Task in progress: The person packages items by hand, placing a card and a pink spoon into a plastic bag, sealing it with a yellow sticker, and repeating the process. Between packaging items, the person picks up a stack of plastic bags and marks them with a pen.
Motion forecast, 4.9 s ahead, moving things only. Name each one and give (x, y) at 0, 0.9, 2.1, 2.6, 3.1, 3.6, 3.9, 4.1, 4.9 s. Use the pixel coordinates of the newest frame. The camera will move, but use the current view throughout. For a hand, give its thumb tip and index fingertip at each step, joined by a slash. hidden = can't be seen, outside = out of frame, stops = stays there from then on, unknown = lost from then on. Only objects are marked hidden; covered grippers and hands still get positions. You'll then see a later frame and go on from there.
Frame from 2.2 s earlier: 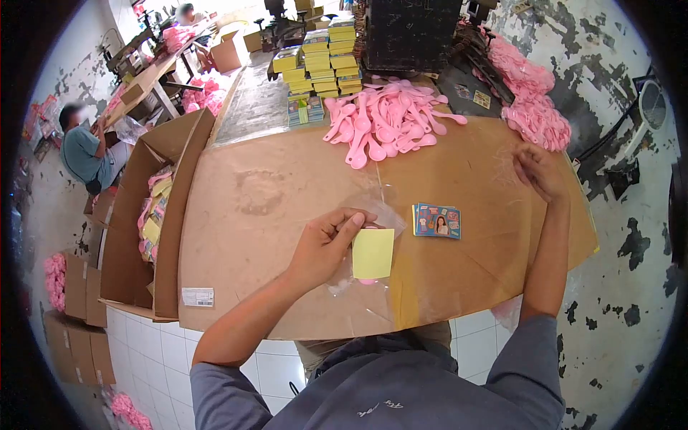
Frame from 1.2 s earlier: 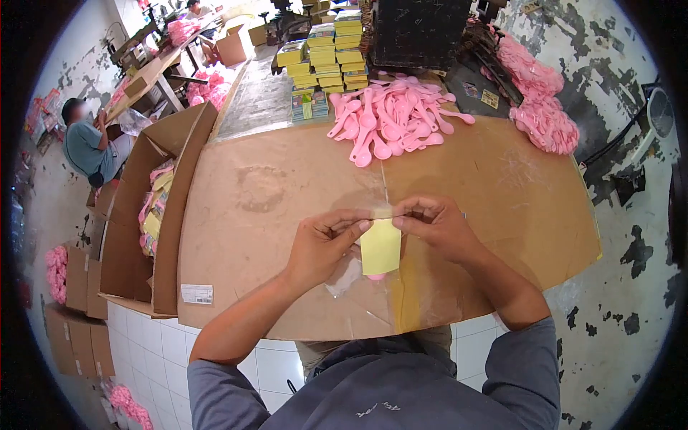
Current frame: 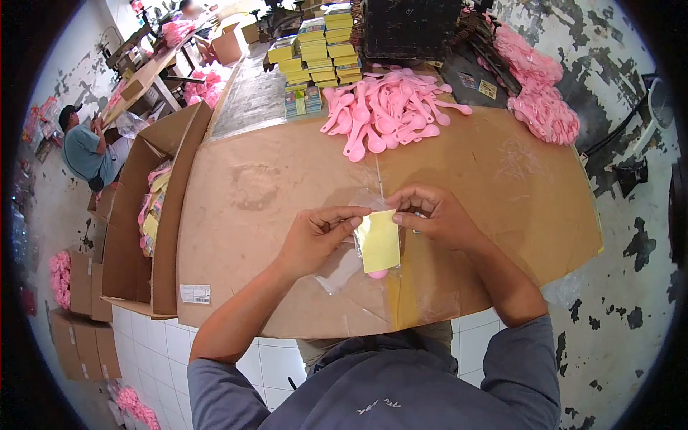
clear plastic bag: hidden (355, 242) (355, 246) (355, 249) (350, 241) (353, 251) (357, 253) (356, 250) (382, 233)
blue picture card with yellow back: (438, 219) (438, 219) (399, 223) (363, 240) (351, 233) (360, 242) (361, 251) (360, 244) (382, 241)
pink plastic spoon: hidden hidden hidden hidden hidden (392, 189) (386, 194) (378, 206) (379, 225)
left hand: (357, 221)/(367, 213) (223, 161)/(228, 142) (364, 229)/(361, 203) (362, 225)/(361, 201) (346, 213)/(349, 195) (356, 222)/(363, 203) (359, 226)/(366, 203) (358, 223)/(364, 202) (368, 253)/(376, 213)
right hand: (394, 222)/(386, 202) (443, 201)/(440, 182) (406, 220)/(400, 202) (388, 230)/(378, 216) (415, 153)/(409, 142) (402, 168)/(408, 143) (396, 177)/(404, 150) (390, 195)/(394, 170) (394, 221)/(392, 209)

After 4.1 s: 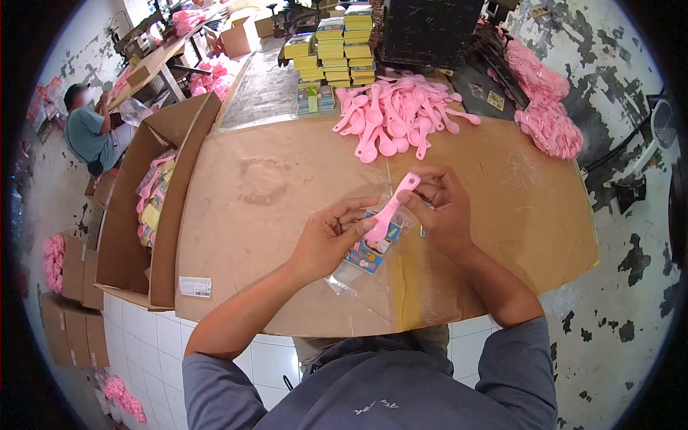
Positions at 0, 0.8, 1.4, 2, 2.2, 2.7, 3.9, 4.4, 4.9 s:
clear plastic bag: (367, 250) (400, 234) (388, 247) (375, 260) (380, 260) (378, 254) (386, 240) (388, 243) (382, 234)
blue picture card with yellow back: (372, 244) (400, 242) (387, 261) (373, 271) (377, 271) (376, 262) (386, 241) (389, 243) (383, 233)
pink plastic spoon: (391, 207) (398, 226) (386, 237) (374, 278) (370, 292) hidden (385, 268) (388, 271) (384, 262)
left hand: (371, 223)/(377, 203) (384, 253)/(394, 214) (374, 232)/(386, 216) (369, 236)/(371, 208) (370, 236)/(374, 205) (367, 223)/(371, 196) (362, 225)/(370, 214) (364, 222)/(376, 215) (359, 215)/(367, 200)
right hand: (404, 198)/(409, 174) (414, 222)/(414, 211) (397, 213)/(390, 187) (384, 226)/(379, 207) (419, 177)/(421, 162) (554, 172)/(555, 157) (405, 215)/(397, 210) (408, 221)/(401, 217) (399, 240)/(390, 207)

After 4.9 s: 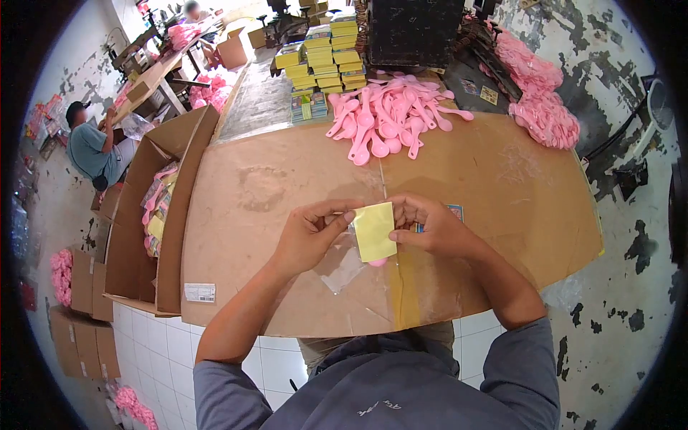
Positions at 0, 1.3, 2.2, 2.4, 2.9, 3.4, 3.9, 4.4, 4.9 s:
clear plastic bag: (342, 269) (361, 244) (357, 252) (355, 254) (357, 253) (358, 247) (355, 244) (351, 253) (353, 254)
blue picture card with yellow back: (445, 216) (442, 206) (406, 221) (396, 238) (382, 209) (354, 247) (353, 242) (351, 251) (353, 252)
pink plastic spoon: hidden hidden hidden hidden hidden hidden (423, 165) (412, 193) (401, 213)
left hand: (350, 216)/(358, 201) (351, 215)/(347, 200) (369, 234)/(362, 194) (374, 244)/(369, 201) (364, 229)/(359, 196) (358, 221)/(358, 198) (355, 218)/(358, 201) (362, 227)/(365, 210) (363, 230)/(368, 214)
right hand: (392, 238)/(382, 206) (451, 198)/(448, 190) (414, 211)/(403, 199) (398, 227)/(387, 213) (400, 205)/(398, 191) (403, 169)/(402, 155) (442, 168)/(436, 157) (435, 189)/(422, 186) (428, 203)/(415, 201)

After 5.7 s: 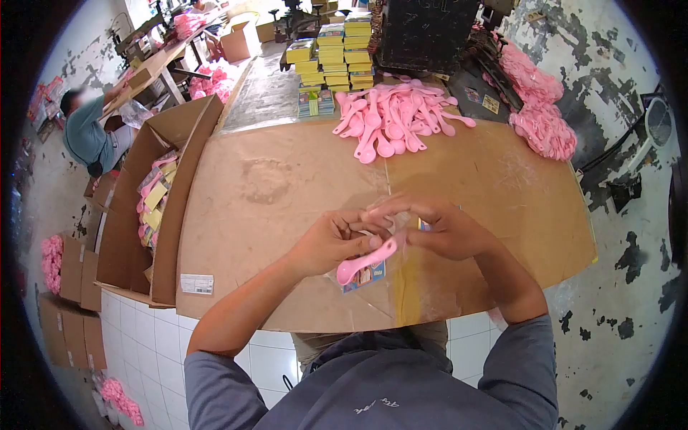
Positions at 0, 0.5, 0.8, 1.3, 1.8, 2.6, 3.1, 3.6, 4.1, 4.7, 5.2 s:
clear plastic bag: (368, 258) (396, 212) (386, 221) (375, 244) (379, 246) (380, 233) (378, 229) (384, 233) (382, 228) (224, 121) hidden
blue picture card with yellow back: (363, 270) (399, 223) (387, 234) (374, 253) (377, 256) (379, 238) (378, 229) (385, 232) (382, 227) (217, 117) hidden
pink plastic spoon: (367, 260) (395, 208) (384, 205) (362, 275) (365, 270) (370, 263) (372, 257) (381, 260) (379, 257) (245, 131) hidden
clear plastic bag: hidden hidden hidden hidden hidden hidden (346, 263) (346, 263) (346, 263) (346, 263) (368, 241)
left hand: (378, 243)/(387, 226) (374, 235)/(387, 204) (372, 220)/(380, 196) (365, 220)/(365, 193) (370, 231)/(369, 199) (369, 214)/(376, 205) (360, 211)/(366, 200) (353, 207)/(368, 203) (359, 210)/(369, 201) (205, 147)/(225, 127) (365, 229)/(360, 215)
right hand: (398, 240)/(377, 214) (411, 199)/(411, 187) (397, 201)/(395, 187) (386, 207)/(383, 190) (431, 175)/(433, 169) (423, 214)/(415, 189) (398, 205)/(390, 198) (409, 208)/(398, 205) (398, 222)/(390, 201) (443, 191)/(438, 172) (451, 215)/(449, 203)

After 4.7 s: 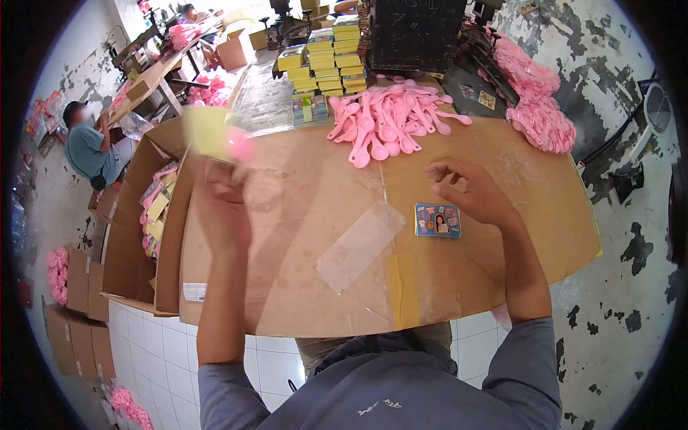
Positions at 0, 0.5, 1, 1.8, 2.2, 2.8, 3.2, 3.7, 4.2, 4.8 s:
clear plastic bag: (360, 246) (363, 246) (352, 254) (356, 250) (358, 251) (360, 255) (363, 261) (361, 263) (359, 249) (356, 249)
blue picture card with yellow back: (437, 220) (435, 215) (410, 238) (402, 214) (400, 216) (396, 224) (393, 225) (381, 237) (361, 235) (358, 234)
left hand: (197, 161)/(217, 140) (360, 233)/(355, 220) (355, 228)/(353, 220) (367, 231)/(362, 199) (368, 233)/(364, 201) (372, 239)/(370, 205) (373, 244)/(372, 211) (370, 245)/(372, 213) (364, 228)/(363, 205) (361, 228)/(365, 208)
right hand: (436, 192)/(431, 173) (447, 216)/(445, 204) (415, 232)/(410, 228) (411, 208)/(406, 193) (408, 206)/(406, 194) (404, 216)/(400, 204) (398, 220)/(394, 203) (386, 231)/(382, 210) (394, 183)/(391, 173) (394, 175)/(392, 134)

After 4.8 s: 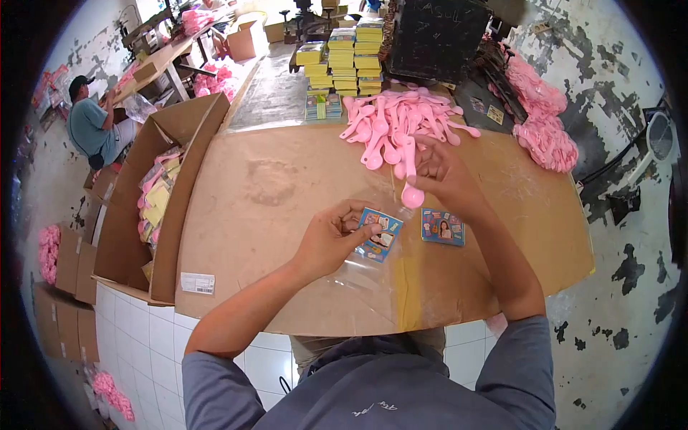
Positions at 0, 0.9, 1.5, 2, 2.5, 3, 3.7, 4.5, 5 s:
clear plastic bag: (370, 249) (367, 248) (399, 235) (387, 244) (382, 263) (389, 257) (389, 253) stops
blue picture card with yellow back: (377, 234) (365, 251) (401, 244) (387, 254) (382, 269) (389, 265) (388, 257) stops
pink plastic spoon: (411, 175) (365, 251) (394, 234) (385, 278) (370, 295) (389, 290) (391, 283) (388, 277) (385, 280)
left hand: (375, 229)/(379, 210) (373, 220)/(375, 207) (386, 256)/(396, 213) (374, 230)/(381, 209) (379, 242)/(383, 217) (380, 234)/(382, 201) (374, 227)/(379, 207) (377, 227)/(383, 228) (374, 223)/(382, 218)
right hand: (411, 180)/(411, 139) (394, 214)/(387, 205) (417, 224)/(414, 212) (400, 211)/(399, 194) (399, 203)/(402, 189) (537, 180)/(536, 168) (532, 181)/(529, 164) (539, 184)/(539, 168) (458, 216)/(452, 197)

